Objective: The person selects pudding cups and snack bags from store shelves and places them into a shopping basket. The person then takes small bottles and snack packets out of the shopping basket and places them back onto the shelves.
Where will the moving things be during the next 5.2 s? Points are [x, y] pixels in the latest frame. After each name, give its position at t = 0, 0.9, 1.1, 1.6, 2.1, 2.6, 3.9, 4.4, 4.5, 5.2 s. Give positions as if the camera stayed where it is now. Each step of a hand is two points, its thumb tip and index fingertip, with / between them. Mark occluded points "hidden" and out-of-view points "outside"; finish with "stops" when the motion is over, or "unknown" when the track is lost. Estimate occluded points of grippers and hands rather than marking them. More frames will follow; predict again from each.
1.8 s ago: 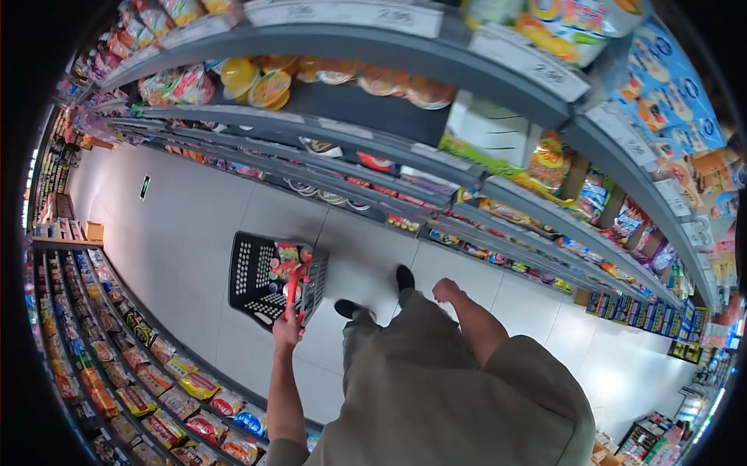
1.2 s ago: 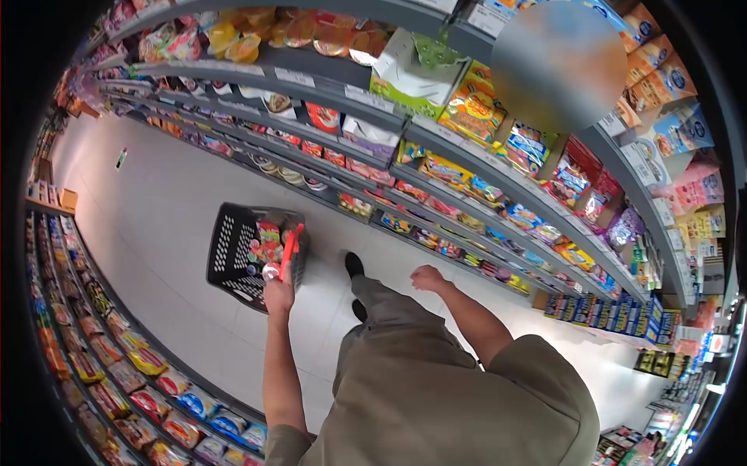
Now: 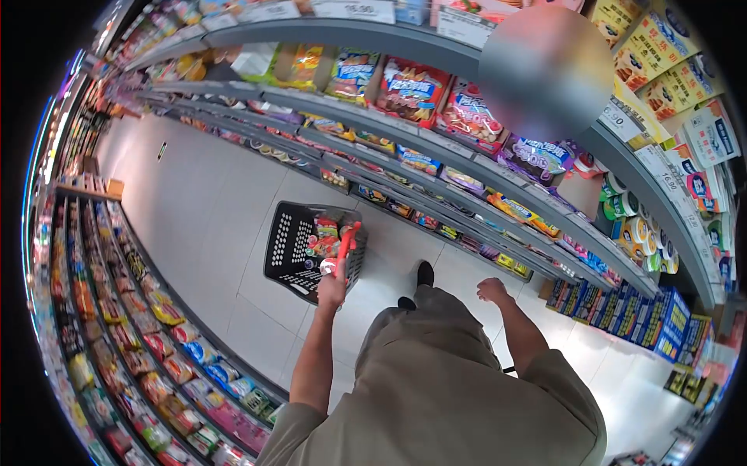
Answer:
black shopping basket with red handle: [313, 252] [380, 289] [415, 298] [456, 314] [473, 315] [478, 317] [446, 317] [450, 316] [452, 316] [481, 329]
left hand: [341, 261]/[340, 282] [429, 311]/[412, 323] [455, 322]/[436, 333] [497, 343]/[483, 344] [502, 359]/[478, 361] [483, 372]/[472, 373] [399, 373]/[391, 380] [414, 374]/[403, 382] [420, 376]/[410, 385] [480, 381]/[474, 382]
right hand: [475, 290]/[474, 293] [520, 323]/[517, 325] [540, 314]/[538, 316] [542, 321]/[540, 322] [514, 328]/[509, 323] [499, 352]/[496, 351] [531, 343]/[529, 344] [500, 354]/[498, 352] [496, 361]/[493, 358] [498, 378]/[503, 376]

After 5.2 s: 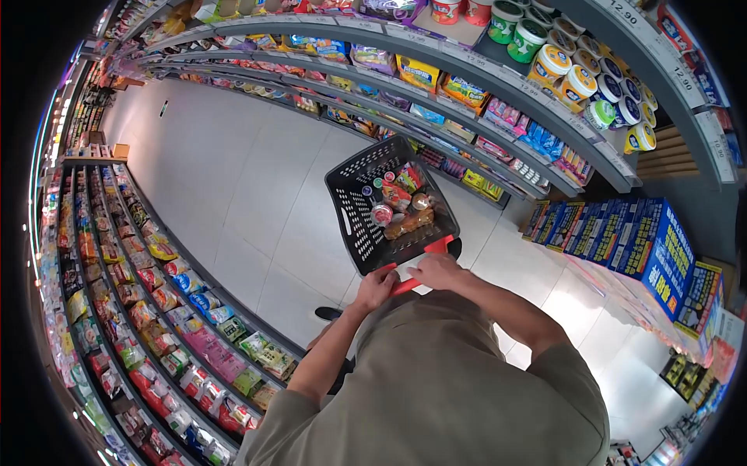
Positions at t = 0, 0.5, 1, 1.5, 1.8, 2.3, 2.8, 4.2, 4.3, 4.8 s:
black shopping basket with red handle: [391, 207] [398, 215] [399, 218] [427, 241] [445, 257] [471, 274] [481, 279] stops
left hand: [391, 273]/[389, 278] [322, 274]/[320, 277] [303, 259]/[304, 264] [282, 229]/[282, 233] [277, 213]/[277, 217] [313, 220]/[312, 224] [332, 182]/[329, 186] [365, 212]/[362, 218] [368, 213]/[364, 219] [373, 210]/[369, 215]
right hand: [409, 271]/[425, 275] [431, 271]/[436, 274] [452, 276]/[443, 288] [482, 309]/[474, 317] [498, 335]/[489, 342] [508, 366]/[498, 369] [497, 373]/[485, 373] [504, 367]/[491, 370] stops

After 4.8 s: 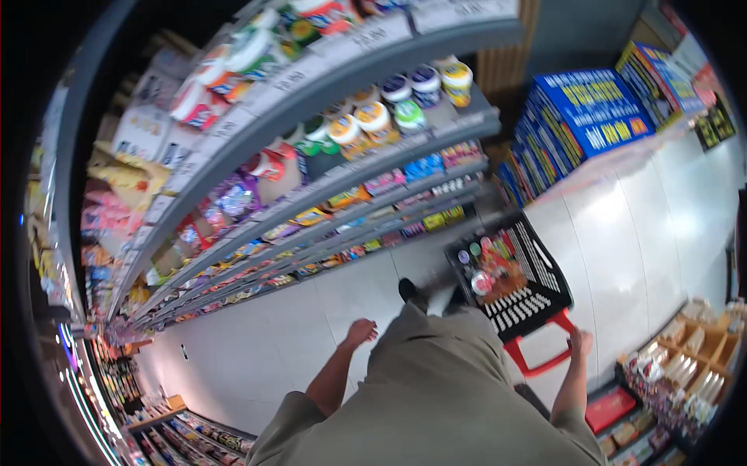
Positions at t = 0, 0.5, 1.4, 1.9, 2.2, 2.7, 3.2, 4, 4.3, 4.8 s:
small purple gum bottle: [465, 257] [465, 257] [465, 257] [465, 257] [465, 257] [466, 259] [467, 260] [470, 260] [463, 266] [396, 285]
left hand: [374, 322]/[376, 327] [374, 327]/[376, 330] [356, 331]/[359, 335] [346, 324]/[347, 329] [364, 337]/[362, 343] [365, 330]/[360, 336] [361, 323]/[356, 329] [357, 318]/[353, 320] [386, 287]/[384, 287] [323, 301]/[342, 287]
right hand: [574, 327]/[572, 339] [577, 328]/[572, 337] [576, 328]/[581, 331] [493, 276]/[501, 265] [476, 265]/[484, 254] [463, 259]/[464, 256] [475, 264]/[476, 263] [467, 257]/[480, 255] [461, 271]/[476, 258] [342, 312]/[349, 275]

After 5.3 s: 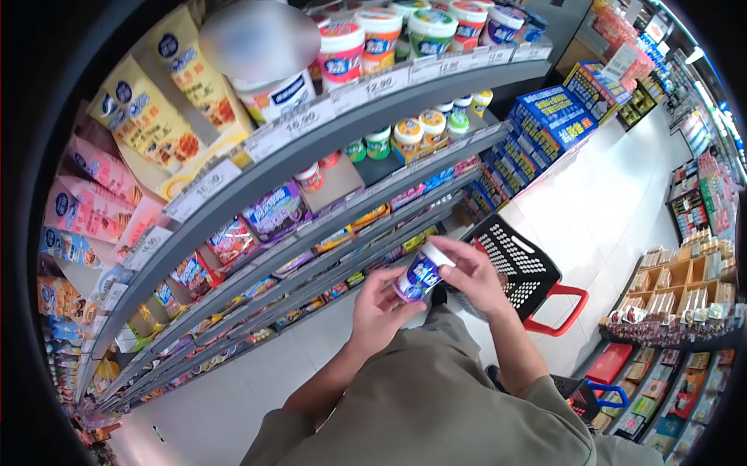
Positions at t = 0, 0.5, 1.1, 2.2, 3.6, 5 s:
small purple gum bottle: [423, 274] [448, 239] [489, 108] [476, 117] stops
left hand: [423, 306]/[406, 271] [459, 271]/[435, 241] [441, 293]/[427, 287] [382, 355]/[382, 360] [338, 342]/[339, 346] [391, 347]/[387, 353]
right hand: [441, 270]/[433, 240] [467, 225]/[457, 204] [500, 108]/[501, 92] [502, 304]/[499, 302] [469, 306]/[468, 309] [452, 262]/[451, 258]

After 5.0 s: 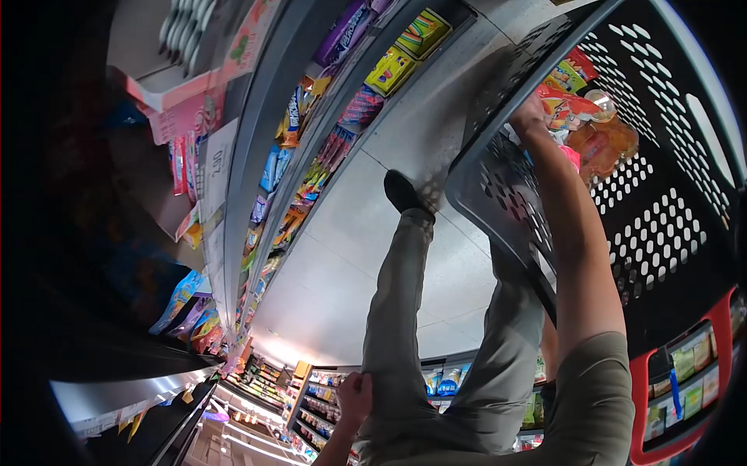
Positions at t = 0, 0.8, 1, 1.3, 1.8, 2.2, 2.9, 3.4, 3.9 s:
left hand: [368, 376]/[364, 384] outside unknown

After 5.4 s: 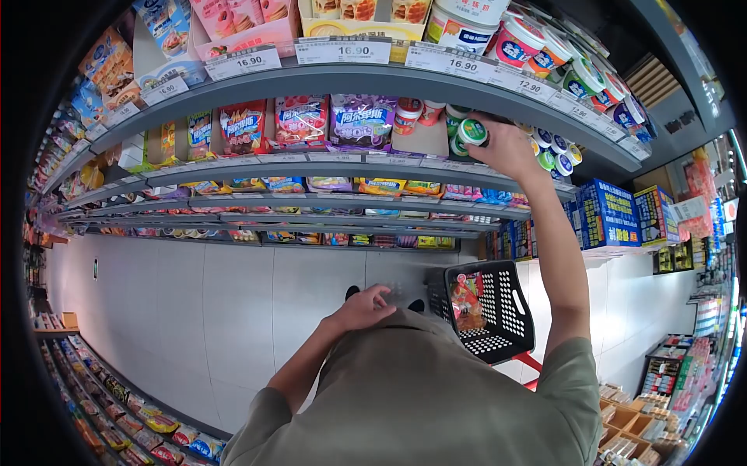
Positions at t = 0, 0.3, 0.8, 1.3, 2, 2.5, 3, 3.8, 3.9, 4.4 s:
black shopping basket with red handle: [484, 311] [484, 311] [484, 311] [486, 313] [477, 307] [464, 304] [455, 311] [371, 309] [355, 310] [298, 308]
left hand: [394, 310]/[387, 291] [391, 310]/[385, 294] [344, 311]/[341, 312] [352, 328]/[352, 333] [316, 335]/[315, 338] [399, 338]/[394, 333] [430, 388]/[427, 372] [362, 405]/[351, 392] [352, 405]/[347, 392] [323, 388]/[316, 384]
right hand: [472, 143]/[472, 115] [474, 147]/[472, 124] [558, 320]/[568, 320] [549, 360]/[545, 367] [532, 369]/[524, 371] [495, 373]/[490, 369] [476, 377]/[475, 372] [401, 381]/[399, 375] [389, 377]/[392, 374] [342, 348]/[347, 343]

